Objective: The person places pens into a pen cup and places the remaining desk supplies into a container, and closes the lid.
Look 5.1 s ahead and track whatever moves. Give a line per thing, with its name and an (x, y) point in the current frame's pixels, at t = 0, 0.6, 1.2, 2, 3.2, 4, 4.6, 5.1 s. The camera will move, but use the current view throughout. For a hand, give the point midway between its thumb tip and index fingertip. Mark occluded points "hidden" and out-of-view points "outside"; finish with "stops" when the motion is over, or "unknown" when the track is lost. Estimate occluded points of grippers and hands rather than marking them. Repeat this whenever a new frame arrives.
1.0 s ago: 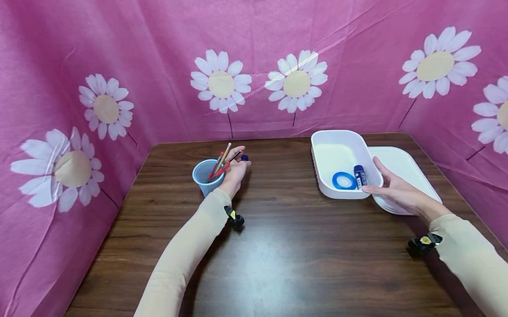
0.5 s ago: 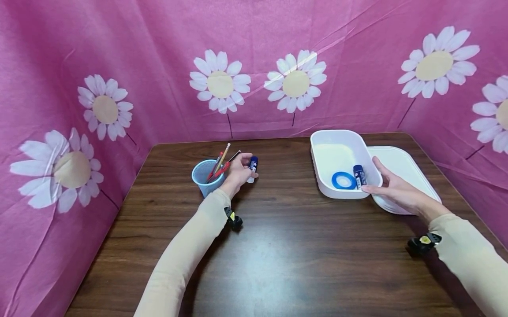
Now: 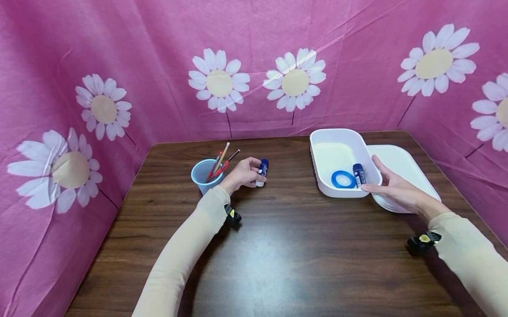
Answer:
blue glue stick with white base: (263, 173) (269, 173) (275, 169) (282, 168) (305, 164) (318, 163) (328, 155) (333, 159)
left hand: (269, 172) (271, 171) (277, 169) (287, 167) (312, 162) (330, 160) (340, 148) (344, 151)

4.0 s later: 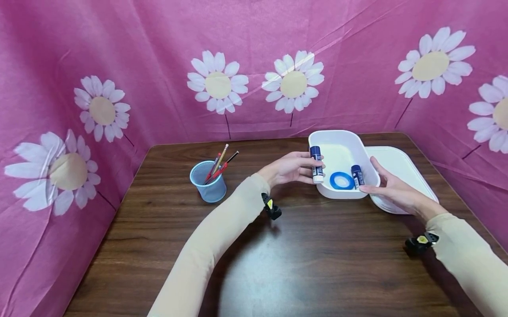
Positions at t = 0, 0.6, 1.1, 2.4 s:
blue glue stick with white base: (317, 165) (327, 157) (331, 161) (330, 171)
left hand: (328, 161) (338, 149) (342, 152) (344, 161)

